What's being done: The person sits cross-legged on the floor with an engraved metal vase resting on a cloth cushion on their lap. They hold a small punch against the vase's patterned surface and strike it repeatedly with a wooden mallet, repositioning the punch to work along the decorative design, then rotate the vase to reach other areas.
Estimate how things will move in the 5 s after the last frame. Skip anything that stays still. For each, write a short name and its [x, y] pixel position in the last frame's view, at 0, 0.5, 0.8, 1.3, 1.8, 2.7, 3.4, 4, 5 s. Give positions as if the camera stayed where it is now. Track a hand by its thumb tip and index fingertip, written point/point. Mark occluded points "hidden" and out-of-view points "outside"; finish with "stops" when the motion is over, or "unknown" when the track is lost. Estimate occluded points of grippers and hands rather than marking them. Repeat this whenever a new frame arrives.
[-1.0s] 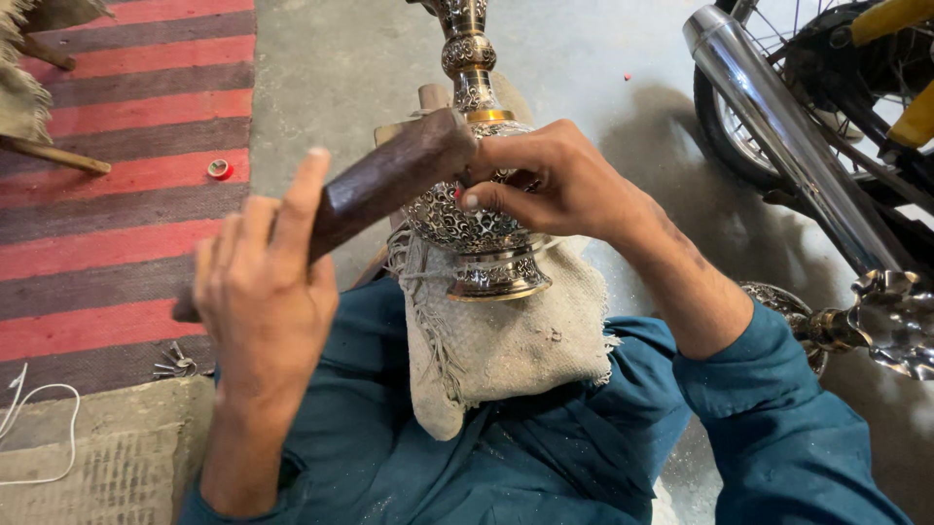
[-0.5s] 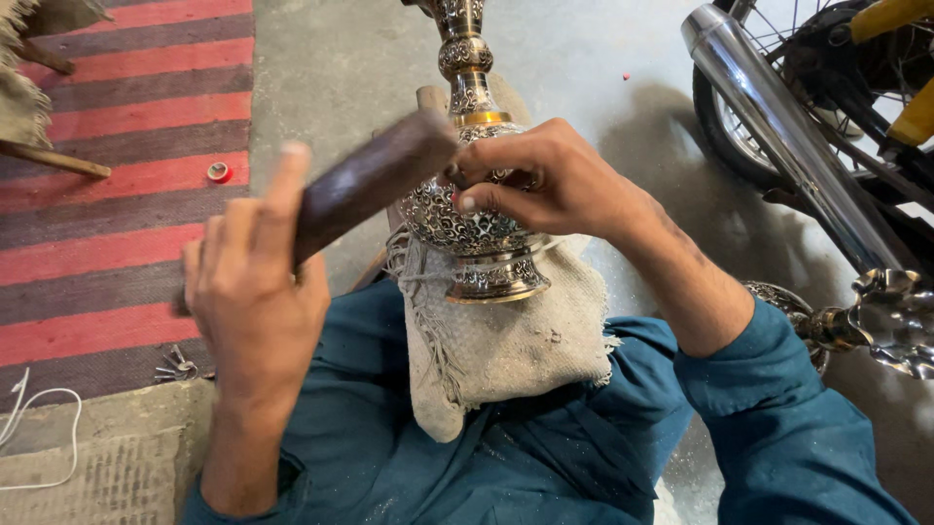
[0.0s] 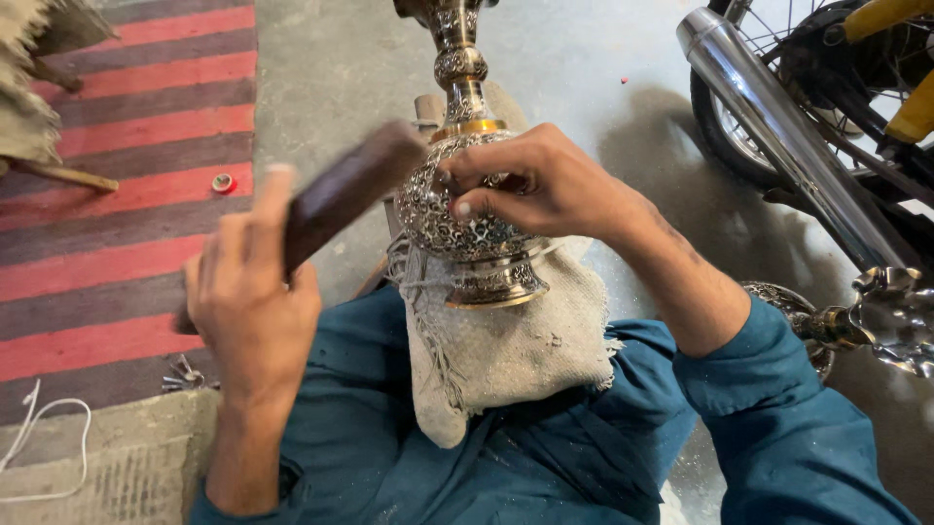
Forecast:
engraved metal vase: [470, 190] [470, 190] [470, 190] [477, 175] [478, 168] [475, 173] [478, 174] [481, 166] [481, 166]
dark wooden mallet: [318, 213] [322, 317] [370, 396] [365, 412] [365, 412] [365, 412] [365, 412] [398, 351] [399, 379]
small punch with red tape: [447, 181] [577, 106] [607, 236] hidden hidden hidden hidden [609, 279] [528, 161]
left hand: [299, 259]/[273, 180] [339, 351]/[305, 308] [386, 414]/[364, 362] [462, 320]/[465, 289] [440, 296]/[439, 279] [444, 295]/[442, 275] [448, 304]/[448, 287] [416, 342]/[399, 314] [416, 407]/[381, 345]
right hand: [459, 209]/[438, 173] [577, 101]/[572, 84] [612, 231]/[609, 227] [531, 295]/[529, 267] [538, 287]/[538, 268] [522, 309]/[527, 269] [540, 297]/[531, 267] [596, 291]/[604, 274] [528, 181]/[524, 163]

